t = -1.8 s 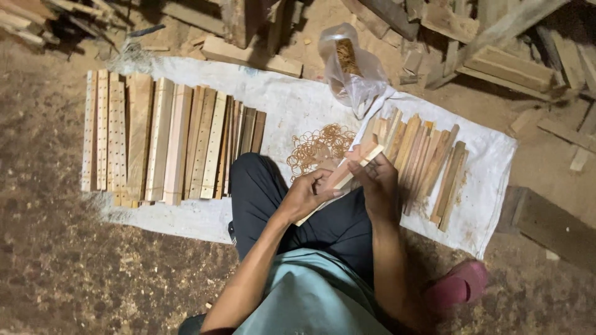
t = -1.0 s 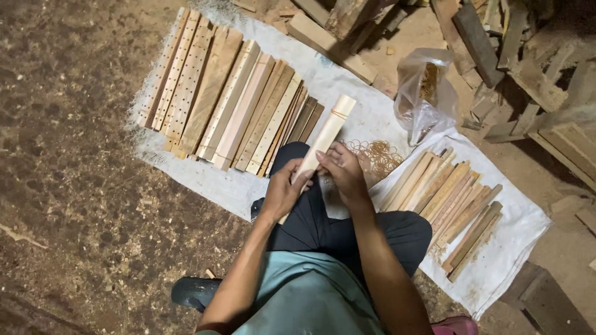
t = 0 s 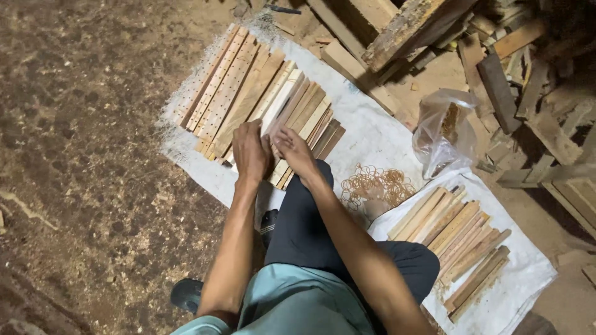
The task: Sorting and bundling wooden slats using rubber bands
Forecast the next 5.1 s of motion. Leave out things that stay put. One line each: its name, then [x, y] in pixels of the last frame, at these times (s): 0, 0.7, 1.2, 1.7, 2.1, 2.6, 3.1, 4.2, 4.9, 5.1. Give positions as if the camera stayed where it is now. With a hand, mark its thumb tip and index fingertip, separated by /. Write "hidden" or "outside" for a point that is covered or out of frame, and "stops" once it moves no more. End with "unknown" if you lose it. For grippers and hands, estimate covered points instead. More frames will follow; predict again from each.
pale whitish slat bundle: [277, 112] [296, 137] stops
tan drilled slat bundle: hidden hidden hidden [526, 281] [526, 281] [526, 281] [535, 297] [515, 288] [528, 290] [512, 270]
left hand: [267, 139]/[262, 123] [352, 190]/[359, 180] [438, 251]/[446, 250] [498, 307]/[498, 303] [490, 307]/[486, 301] [482, 306]/[487, 297] [477, 303]/[482, 294] [480, 297]/[475, 300] [478, 289]/[470, 289] [467, 283]/[468, 280]
right hand: [274, 141]/[282, 127] [358, 184]/[358, 175] [451, 258]/[454, 252] [472, 303]/[475, 299] [469, 301]/[472, 302] [447, 292]/[452, 299] [488, 309]/[480, 309] [466, 314]/[468, 314] [485, 315]/[476, 307] [470, 302]/[472, 289]

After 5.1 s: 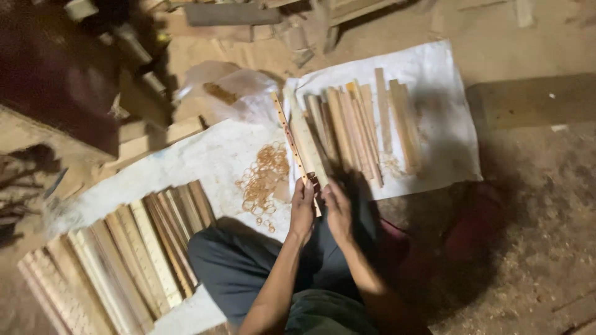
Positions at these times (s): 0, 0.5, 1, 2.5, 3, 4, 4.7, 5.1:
tan drilled slat bundle: [301, 147] [256, 176] [236, 191] [257, 228] [255, 234] [232, 229] [236, 229] [249, 226]
left hand: [309, 183]/[314, 175] [281, 209]/[283, 198] [268, 224]/[271, 211] [279, 221]/[276, 205] [266, 247]/[283, 217] [264, 219]/[269, 226] [271, 220]/[266, 212] [274, 215]/[270, 211]
right hand: [328, 190]/[325, 176] [286, 225]/[284, 200] [273, 236]/[268, 206] [268, 226]/[255, 214] [269, 240]/[264, 221] [280, 197]/[282, 197] [274, 194]/[279, 195] [278, 200]/[277, 196]

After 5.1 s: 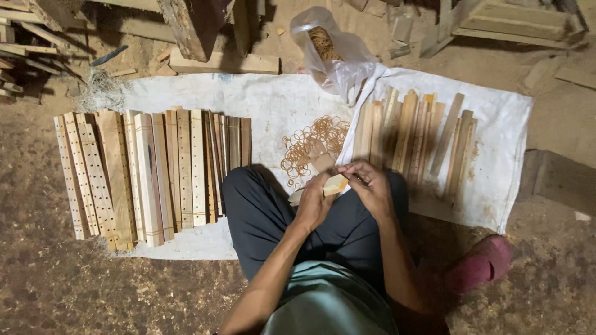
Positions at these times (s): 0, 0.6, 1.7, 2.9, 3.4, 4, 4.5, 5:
tan drilled slat bundle: [323, 189] [324, 199] [324, 206] [307, 185] [322, 185] [337, 200] [326, 203] [319, 204]
orange rubber band: [343, 175] [353, 198] [322, 188] [284, 170] [275, 179] hidden hidden hidden
left hand: [337, 190]/[335, 185] [344, 197]/[342, 192] [346, 191]/[338, 192] [312, 174]/[310, 171] [283, 163]/[305, 184] [335, 206]/[340, 185] [332, 210]/[332, 191] [336, 208]/[328, 206]
right hand: [345, 178]/[348, 174] [360, 211]/[356, 208] [401, 238]/[381, 239] [338, 218]/[344, 182] [364, 195]/[376, 177] [333, 208]/[333, 191] [324, 210]/[323, 190] [314, 178]/[315, 174]

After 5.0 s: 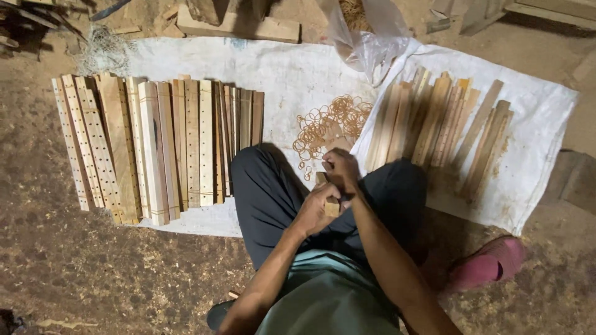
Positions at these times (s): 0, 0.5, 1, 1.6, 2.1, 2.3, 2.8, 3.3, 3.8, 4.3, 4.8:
tan drilled slat bundle: [329, 198] [327, 194] [328, 191] [326, 197] [336, 203] [339, 215] [346, 205] [342, 212] [348, 209] [341, 199] [274, 185]
orange rubber band: hidden hidden [337, 166] [352, 206] [354, 220] [353, 219] [362, 211] [365, 209] [360, 210] [371, 186] [287, 141]
left hand: [346, 204]/[338, 201] [345, 199]/[336, 198] [344, 192]/[334, 186] [355, 198]/[349, 186] [365, 200]/[352, 182] [365, 212]/[349, 188] [370, 220]/[363, 194] [363, 218]/[369, 202] [367, 226]/[366, 195] [347, 226]/[341, 199] [274, 208]/[265, 188]
right hand: [323, 162]/[324, 158] [318, 158]/[325, 159] [344, 158]/[343, 159] [354, 208]/[355, 210] [364, 229]/[373, 236] [373, 225]/[373, 235] [400, 217]/[399, 192] [353, 226]/[366, 191] [366, 217]/[367, 193] [354, 204]/[358, 181] [261, 178]/[268, 167]

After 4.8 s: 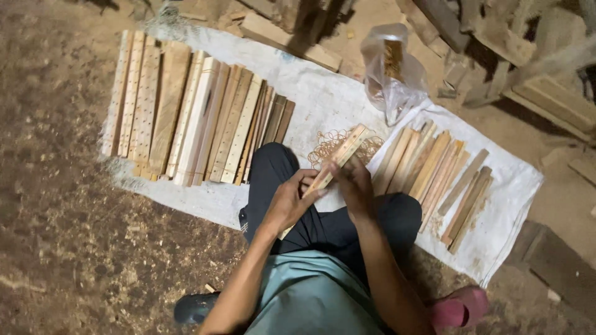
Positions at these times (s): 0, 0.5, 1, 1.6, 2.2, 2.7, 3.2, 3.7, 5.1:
tan drilled slat bundle: [325, 177] [237, 124] [180, 108] [174, 100] [185, 121] stops
pinkish drilled slat bundle: hidden hidden hidden [431, 187] [431, 187] [431, 187] [431, 187] [431, 187] [419, 175]
orange rubber band: [355, 140] [243, 85] [189, 66] [186, 59] hidden hidden hidden hidden hidden
left hand: [324, 194]/[317, 177] [238, 172]/[215, 148] [174, 146]/[164, 129] [166, 132]/[160, 124] [307, 154]/[309, 137] [423, 217]/[427, 208] [451, 240]/[447, 229] [450, 238]/[451, 227] [446, 222]/[420, 207]
right hand: [327, 163]/[331, 157] [236, 133]/[242, 132] [181, 126]/[184, 110] [213, 140]/[212, 131] [325, 154]/[322, 146] [434, 203]/[435, 198] [432, 234]/[440, 236] [437, 234]/[436, 231] [460, 233]/[466, 225]

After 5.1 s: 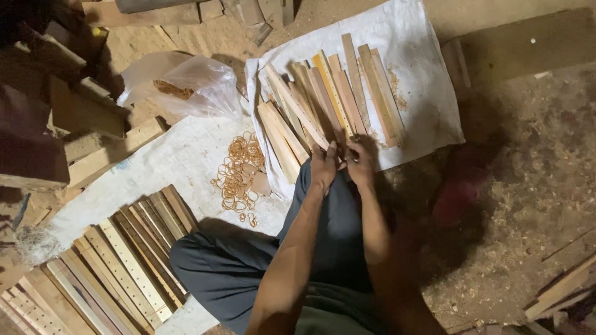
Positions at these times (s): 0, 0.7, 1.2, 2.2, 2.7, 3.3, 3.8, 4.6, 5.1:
pinkish drilled slat bundle: [304, 110] [311, 108] [240, 124] [212, 139] [196, 171] [263, 191] [268, 207] [266, 218] [266, 224]
left hand: [337, 141]/[319, 143] [323, 150]/[312, 147] [268, 185]/[271, 171] [238, 227]/[240, 206] [222, 223]/[228, 200] [255, 237]/[229, 209] [251, 227]/[251, 225] [248, 222]/[243, 217] [248, 225]/[242, 221]
right hand: [349, 143]/[350, 130] [342, 151]/[343, 141] [274, 197]/[269, 179] [247, 241]/[239, 212] [231, 243]/[226, 222] [233, 232]/[220, 222] [237, 239]/[225, 231] [235, 198]/[233, 196] [259, 192]/[258, 186]

